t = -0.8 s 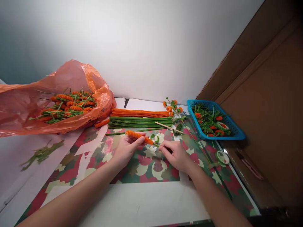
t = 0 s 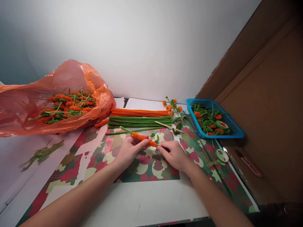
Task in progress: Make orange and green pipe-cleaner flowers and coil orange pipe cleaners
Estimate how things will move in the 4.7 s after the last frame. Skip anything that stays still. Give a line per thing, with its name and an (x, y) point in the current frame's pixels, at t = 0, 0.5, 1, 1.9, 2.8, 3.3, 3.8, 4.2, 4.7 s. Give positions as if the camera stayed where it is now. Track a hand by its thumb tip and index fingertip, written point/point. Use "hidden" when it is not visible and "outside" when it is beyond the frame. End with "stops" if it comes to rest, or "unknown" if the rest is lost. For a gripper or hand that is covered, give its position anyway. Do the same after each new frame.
orange coiled pipe-cleaner flower with green stem: (143, 139) (137, 133) (136, 133) (146, 139) (146, 145) (147, 140) (145, 138) (150, 142) (151, 141)
left hand: (150, 139)/(149, 137) (141, 132)/(142, 131) (140, 130)/(136, 124) (147, 136)/(150, 135) (153, 145)/(153, 141) (153, 144)/(152, 138) (150, 139)/(149, 137) (149, 144)/(154, 141) (152, 143)/(152, 140)
right hand: (158, 147)/(159, 156) (163, 142)/(163, 149) (169, 140)/(162, 134) (159, 137)/(162, 144) (165, 144)/(158, 145) (162, 141)/(156, 140) (155, 143)/(158, 140) (160, 143)/(154, 144) (165, 141)/(158, 142)

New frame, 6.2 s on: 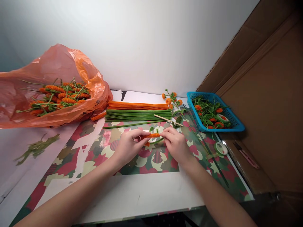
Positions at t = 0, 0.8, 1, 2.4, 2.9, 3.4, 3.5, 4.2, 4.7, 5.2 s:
orange coiled pipe-cleaner flower with green stem: (151, 136) (148, 134) (148, 134) (150, 133) (158, 131) (148, 143) (150, 143) (145, 143) (148, 145) (147, 142)
left hand: (149, 138)/(151, 136) (151, 136)/(150, 134) (150, 135)/(150, 134) (146, 131)/(147, 132) (137, 124)/(134, 129) (155, 154)/(158, 136) (154, 149)/(157, 138) (147, 145)/(143, 147) (156, 138)/(151, 149) (153, 135)/(145, 147)
right hand: (165, 136)/(157, 137) (157, 138)/(159, 136) (157, 137)/(160, 136) (160, 131)/(160, 133) (169, 124)/(166, 129) (157, 132)/(154, 136) (156, 132)/(154, 136) (156, 134)/(154, 139) (159, 130)/(157, 135) (167, 126)/(163, 129)

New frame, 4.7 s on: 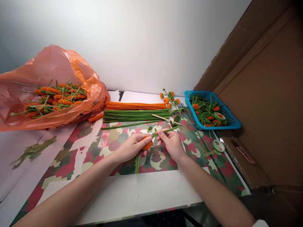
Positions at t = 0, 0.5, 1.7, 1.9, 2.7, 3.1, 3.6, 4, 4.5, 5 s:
orange coiled pipe-cleaner flower with green stem: (147, 144) (146, 142) (146, 144) (150, 143) (150, 144) (150, 146) (149, 151) (150, 143) (149, 142) (157, 138)
left hand: (155, 138)/(150, 148) (151, 134)/(144, 146) (154, 146)/(147, 143) (152, 141)/(149, 139) (151, 140)/(147, 141) (150, 142)/(146, 141) (151, 145)/(146, 143) (153, 142)/(150, 142) (152, 139)/(149, 141) (159, 148)/(155, 149)
right hand: (157, 130)/(156, 135) (165, 125)/(161, 129) (152, 138)/(151, 139) (152, 137)/(153, 136) (152, 142)/(150, 142) (151, 143)/(149, 144) (149, 146)/(149, 147) (153, 134)/(151, 134) (157, 131)/(155, 135) (163, 128)/(162, 132)

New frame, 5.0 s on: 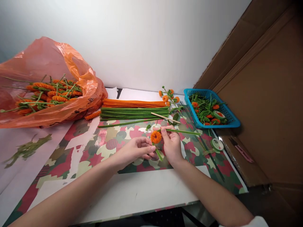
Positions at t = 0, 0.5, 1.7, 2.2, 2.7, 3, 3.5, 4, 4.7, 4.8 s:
orange coiled pipe-cleaner flower with green stem: (156, 137) (157, 136) (151, 139) (150, 137) (155, 140) (155, 141) (153, 137) (147, 134) (148, 138) (149, 136)
left hand: (158, 147)/(154, 148) (154, 148)/(148, 154) (153, 144)/(153, 140) (154, 145)/(149, 143) (154, 147)/(144, 152) (154, 150)/(142, 154) (151, 140)/(150, 142) (143, 131)/(144, 128) (150, 138)/(149, 135) (148, 136)/(147, 135)
right hand: (162, 127)/(161, 131) (166, 124)/(163, 128) (165, 124)/(164, 128) (157, 132)/(156, 130) (160, 128)/(157, 130) (160, 129)/(157, 131) (161, 130)/(158, 130) (150, 141)/(151, 141) (153, 137)/(155, 137) (153, 138)/(154, 137)

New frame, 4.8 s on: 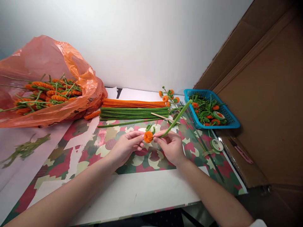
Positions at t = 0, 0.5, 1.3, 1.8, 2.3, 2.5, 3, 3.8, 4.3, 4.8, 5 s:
orange coiled pipe-cleaner flower with green stem: (149, 137) (147, 139) (143, 142) (140, 147) (141, 145) (145, 146) (145, 147) (147, 137) (149, 137) (149, 138) (148, 143)
left hand: (148, 136)/(147, 135) (150, 140)/(149, 137) (144, 132)/(144, 140) (149, 134)/(144, 146) (147, 133)/(143, 149) (150, 136)/(143, 149) (149, 136)/(138, 149) (148, 142)/(153, 143) (143, 140)/(154, 133) (148, 143)/(152, 131) (150, 151)/(152, 135)
right hand: (153, 138)/(154, 137) (153, 141)/(149, 143) (148, 143)/(143, 148) (142, 152)/(140, 147) (147, 146)/(143, 141) (147, 147)/(146, 145) (146, 147)/(147, 150) (150, 140)/(153, 153) (149, 136)/(149, 147) (151, 137)/(149, 144) (150, 142)/(146, 146)

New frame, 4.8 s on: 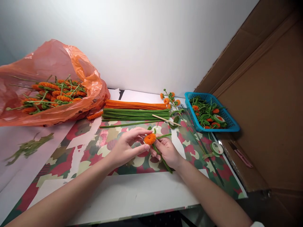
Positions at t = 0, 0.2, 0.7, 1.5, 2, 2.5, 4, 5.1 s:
orange coiled pipe-cleaner flower with green stem: (150, 139) (149, 144) (151, 154) (149, 145) (149, 140) (148, 145) stops
left hand: (149, 144)/(153, 132) (151, 152)/(154, 136) (154, 163)/(156, 151) (149, 149)/(153, 142) (150, 140)/(152, 137) (151, 144)/(149, 150) (151, 138)/(144, 145) (149, 139)/(153, 141)
right hand: (153, 138)/(150, 146) (152, 143)/(147, 147) (152, 152)/(150, 162) (151, 142)/(152, 151) (152, 138)/(152, 138) (150, 145)/(145, 147) (151, 149)/(145, 148) (153, 141)/(150, 145)

